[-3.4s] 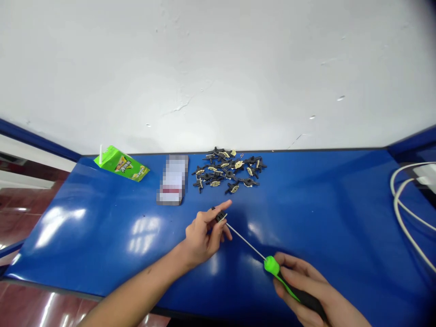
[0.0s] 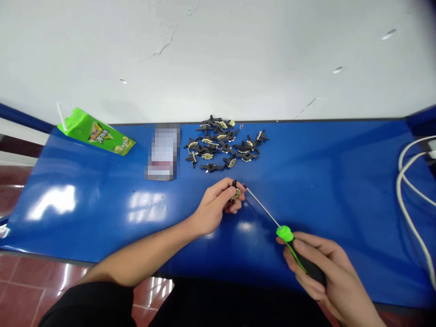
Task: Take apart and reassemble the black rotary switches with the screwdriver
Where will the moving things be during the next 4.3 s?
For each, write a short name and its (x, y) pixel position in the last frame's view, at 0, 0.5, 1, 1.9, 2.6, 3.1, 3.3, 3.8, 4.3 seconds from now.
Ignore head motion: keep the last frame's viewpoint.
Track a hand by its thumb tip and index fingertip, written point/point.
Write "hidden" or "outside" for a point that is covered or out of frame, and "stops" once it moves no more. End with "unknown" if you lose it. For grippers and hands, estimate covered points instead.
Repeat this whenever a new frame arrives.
green and black screwdriver: (285, 234) (274, 232) (274, 231) (282, 236) (283, 227) (285, 218) (290, 212) (283, 219) (283, 222)
black rotary switch with brass plate: (236, 192) (232, 190) (231, 190) (232, 189) (230, 189) (225, 183) stops
left hand: (241, 185)/(242, 192) (237, 182)/(238, 188) (237, 182)/(238, 188) (238, 185)/(240, 191) (237, 184)/(239, 192) (232, 176)/(233, 184) (234, 178)/(234, 184) (234, 178)/(234, 185) (230, 173)/(231, 182)
right hand: (290, 238)/(276, 243) (278, 235)/(274, 250) (277, 236)/(271, 241) (285, 243)/(279, 253) (303, 228)/(289, 227) (321, 230)/(318, 213) (315, 235)/(333, 212) (297, 224)/(312, 207) unknown

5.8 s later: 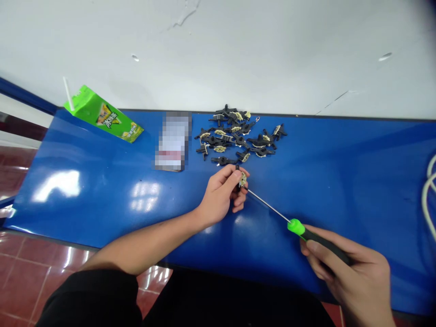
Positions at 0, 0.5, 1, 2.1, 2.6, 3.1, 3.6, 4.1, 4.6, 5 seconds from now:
green and black screwdriver: (296, 227) (297, 227) (301, 223) (303, 225) (307, 221) (317, 209) (289, 206) (289, 193) (289, 182) (289, 183)
black rotary switch with brass plate: (242, 181) (242, 182) (242, 181) (242, 181) (243, 182) (236, 178) (231, 176) (230, 175) (253, 209) (258, 218)
small silver screw: hidden hidden hidden hidden hidden (254, 178) (243, 196) stops
left hand: (246, 168)/(246, 177) (251, 173)/(247, 178) (251, 172)/(247, 179) (250, 170)/(246, 177) (252, 173)/(248, 179) (238, 163)/(239, 174) (236, 165)/(238, 177) (233, 159)/(234, 175) (253, 189)/(257, 206) (262, 209)/(261, 219)
right hand: (304, 237)/(300, 227) (317, 234)/(306, 233) (333, 232)/(334, 218) (305, 242)/(367, 204) (352, 232)/(315, 221) (329, 227)/(330, 212) (308, 209)/(303, 204) unknown

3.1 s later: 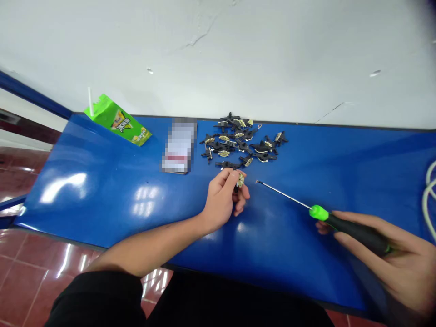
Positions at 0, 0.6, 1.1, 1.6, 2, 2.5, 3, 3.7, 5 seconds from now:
green and black screwdriver: (318, 213) (291, 209) (291, 197) (291, 186) stops
black rotary switch with brass plate: (240, 181) (234, 179) (234, 178) (256, 211) (261, 220) (258, 208) (265, 213) (266, 214) (267, 225)
small silver screw: (257, 183) (246, 199) stops
left hand: (242, 167)/(242, 178) (240, 168)/(241, 180) (237, 162)/(238, 178) (256, 192)/(259, 209) (265, 211)/(264, 222) (271, 206)/(258, 219) (278, 214)/(265, 225) (277, 215)/(265, 225) (272, 217)/(270, 234)
right hand: (331, 231)/(332, 216) (309, 213)/(305, 207) unknown

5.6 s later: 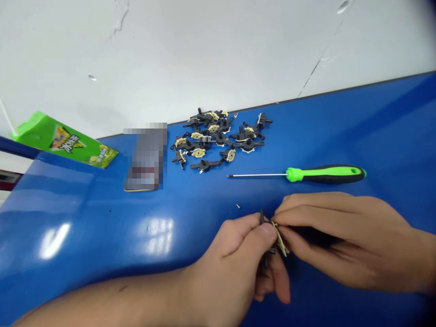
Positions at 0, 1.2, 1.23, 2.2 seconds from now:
black rotary switch with brass plate: (272, 236) (271, 236) (271, 236) (265, 226)
left hand: (271, 221)/(280, 252) (272, 219)/(273, 252) (272, 218)/(273, 250) (273, 230)/(275, 257)
right hand: (287, 223)/(282, 236) (315, 233)/(273, 237) (317, 234)/(273, 237) (284, 218)/(277, 227)

